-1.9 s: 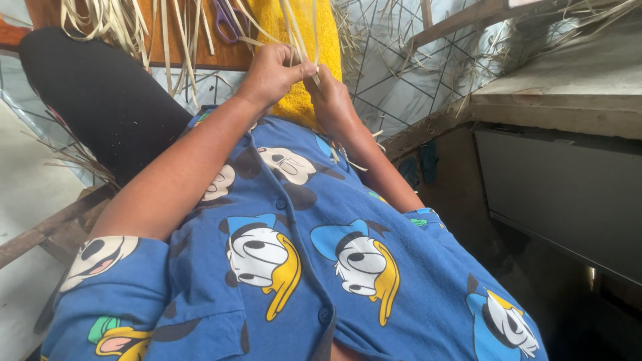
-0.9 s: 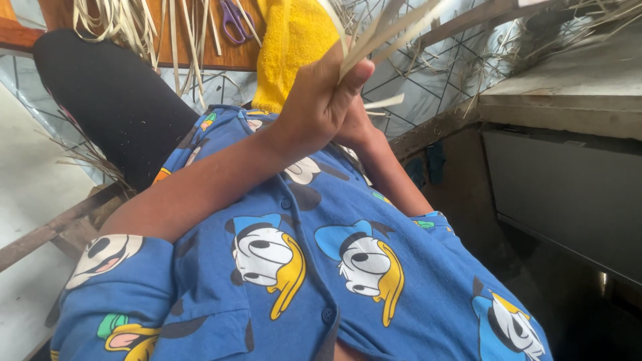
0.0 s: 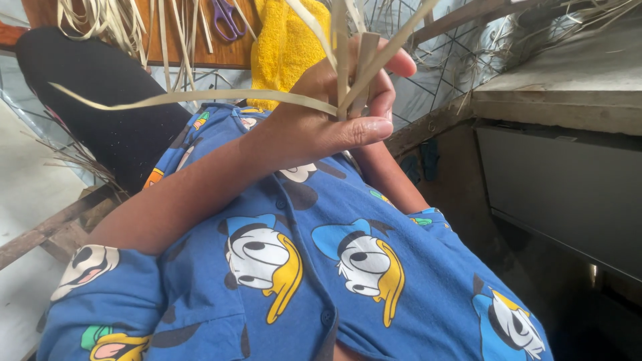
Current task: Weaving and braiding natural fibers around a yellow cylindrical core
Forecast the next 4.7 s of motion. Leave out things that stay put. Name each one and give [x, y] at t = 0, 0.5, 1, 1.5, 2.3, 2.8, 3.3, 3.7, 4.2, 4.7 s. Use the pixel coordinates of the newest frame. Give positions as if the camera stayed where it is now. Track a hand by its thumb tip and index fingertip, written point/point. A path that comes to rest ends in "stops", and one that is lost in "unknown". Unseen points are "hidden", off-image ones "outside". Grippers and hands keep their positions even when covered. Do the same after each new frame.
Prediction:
braided bundle of pale fiber strips: [344, 110] [329, 111] [334, 86] [326, 104] [298, 83] [285, 73] [287, 85] [293, 94] [302, 104] [313, 112]
left hand: [387, 130]/[407, 72] [366, 64]/[366, 79] [282, 50]/[285, 25] [316, 98]/[324, 83] [310, 89]/[309, 96] [313, 74]/[297, 62] [311, 76]/[294, 81] [311, 92]/[318, 83] [319, 97]/[307, 104] [321, 110]/[309, 112]
right hand: [319, 120]/[315, 118] [315, 122]/[311, 123] [316, 89]/[319, 108] [310, 125]/[314, 130] [333, 73]/[318, 52] [302, 98]/[290, 80] [316, 105]/[308, 77] [298, 156]/[297, 139] [313, 101]/[318, 97] [320, 104]/[339, 96]

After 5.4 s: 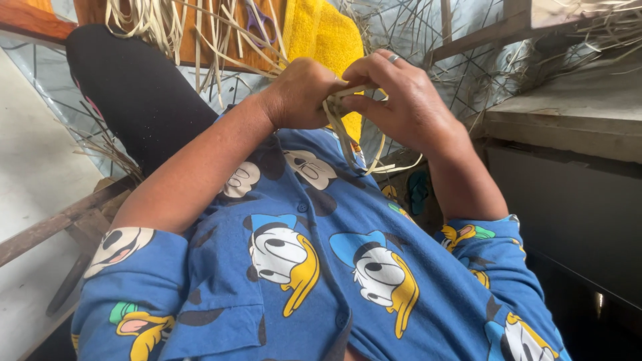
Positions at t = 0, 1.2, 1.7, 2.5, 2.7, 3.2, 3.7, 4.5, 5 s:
braided bundle of pale fiber strips: [333, 104] [370, 95] [365, 115] [353, 100] [351, 100] [347, 105] [350, 102] [343, 102] [342, 102]
left hand: [352, 108]/[333, 106] [355, 75]/[339, 89] [348, 99]/[337, 105] [341, 51]/[349, 59] [327, 83]/[339, 87] [339, 96]/[339, 97] [342, 97]/[346, 96] [334, 100]/[340, 96] [338, 86]/[341, 85]
right hand: [351, 106]/[353, 82] [369, 110]/[379, 57] [359, 136]/[384, 71] [350, 114]/[351, 134] [350, 111]/[349, 132] [345, 115]/[361, 124] [360, 111]/[356, 96] [347, 102]/[351, 97] [350, 103]/[353, 98]

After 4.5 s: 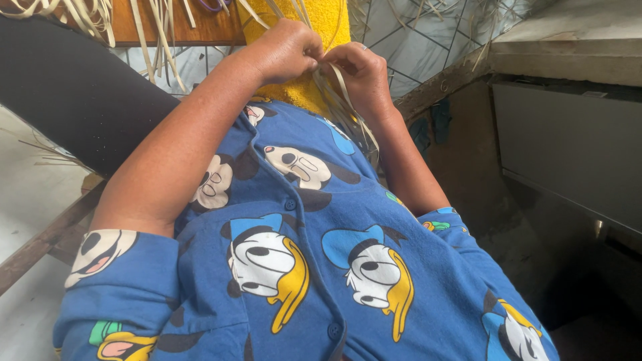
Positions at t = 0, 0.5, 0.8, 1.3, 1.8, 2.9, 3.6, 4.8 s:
left hand: [310, 66]/[317, 60] [312, 48]/[316, 46] [313, 60]/[314, 58] [312, 68]/[310, 71] [310, 62]/[309, 39] [311, 79]/[315, 74] [310, 78]/[317, 71] [311, 75]/[318, 65]
right hand: [324, 68]/[327, 62] [328, 68]/[330, 61] [329, 67]/[331, 61] [331, 63]/[327, 61] [332, 70]/[328, 63] [325, 70]/[326, 65] [326, 55]/[328, 53] [333, 69]/[345, 44]

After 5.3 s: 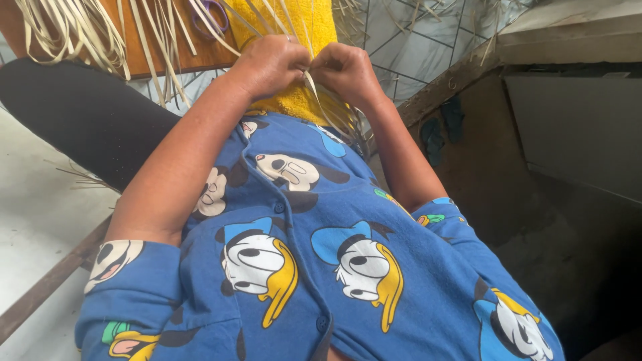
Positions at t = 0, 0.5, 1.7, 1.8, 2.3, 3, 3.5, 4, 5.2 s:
braided bundle of pale fiber strips: [307, 73] [309, 70] [302, 72] [300, 72] [300, 76] [303, 81] [298, 80] [293, 85] [261, 105]
left hand: [297, 75]/[302, 69] [295, 81]/[307, 63] [292, 73]/[292, 69] [294, 70]/[299, 68] [306, 78]/[305, 73] [305, 81]/[307, 76] [303, 79]/[299, 79] [301, 76]/[302, 70] [153, 24]/[156, 25]
right hand: [316, 75]/[318, 72] [319, 80]/[317, 73] [318, 77]/[319, 71] [317, 79]/[318, 73] [318, 83]/[317, 74] [324, 62]/[327, 56] [314, 73]/[318, 69] [319, 91]/[321, 88] [351, 63]/[350, 60]

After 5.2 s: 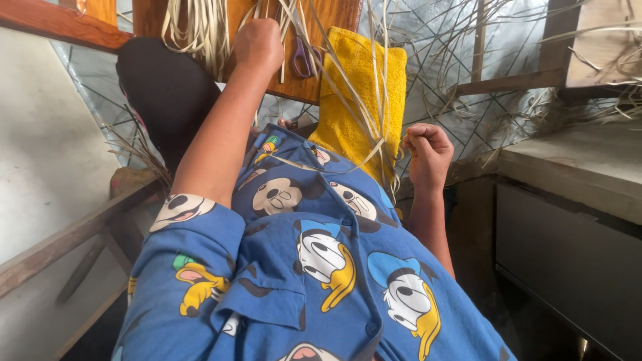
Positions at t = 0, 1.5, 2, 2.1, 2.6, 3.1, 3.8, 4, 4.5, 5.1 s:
single pale fiber strip: [256, 12] [354, 127] [378, 110] [377, 109] [309, 97] [376, 91] [329, 105] [328, 104] [327, 103] [401, 113]
left hand: [266, 40]/[269, 42] [341, 132]/[355, 113] [324, 120]/[317, 126] [306, 104]/[303, 115] [373, 125]/[371, 123] [321, 76]/[312, 89] [291, 19]/[313, 23] [275, 8]/[292, 12] [254, 5]/[257, 10] [386, 93]/[394, 83]
right hand: [416, 135]/[417, 132] [358, 130]/[357, 127] [434, 111]/[428, 108] [450, 118]/[448, 113] [377, 151]/[375, 153] [418, 110]/[419, 105] [362, 167]/[356, 162] [366, 167]/[360, 161] [377, 163]/[375, 155] [412, 117]/[412, 117]

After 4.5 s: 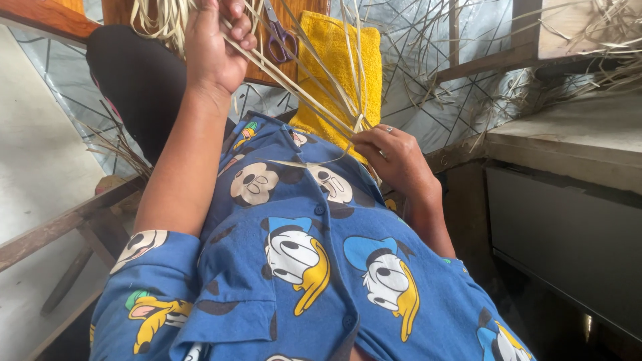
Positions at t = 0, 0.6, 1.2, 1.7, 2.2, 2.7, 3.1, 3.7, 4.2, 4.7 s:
single pale fiber strip: [301, 93] [375, 95] [356, 61] [376, 89] [355, 99] [349, 112] [324, 111] hidden hidden hidden
left hand: outside/[219, 4] [358, 77]/[365, 66] [324, 43]/[341, 28] [353, 118]/[352, 119] [349, 123]/[345, 124] [347, 116]/[346, 122] [342, 124]/[342, 126] stops
right hand: [358, 149]/[356, 141] [387, 99]/[387, 99] [409, 107]/[412, 96] [381, 117]/[382, 113] [370, 129]/[372, 124] [363, 130]/[366, 127] [354, 143]/[351, 136] [388, 118]/[389, 115] [367, 113]/[367, 110] [364, 113]/[364, 110]

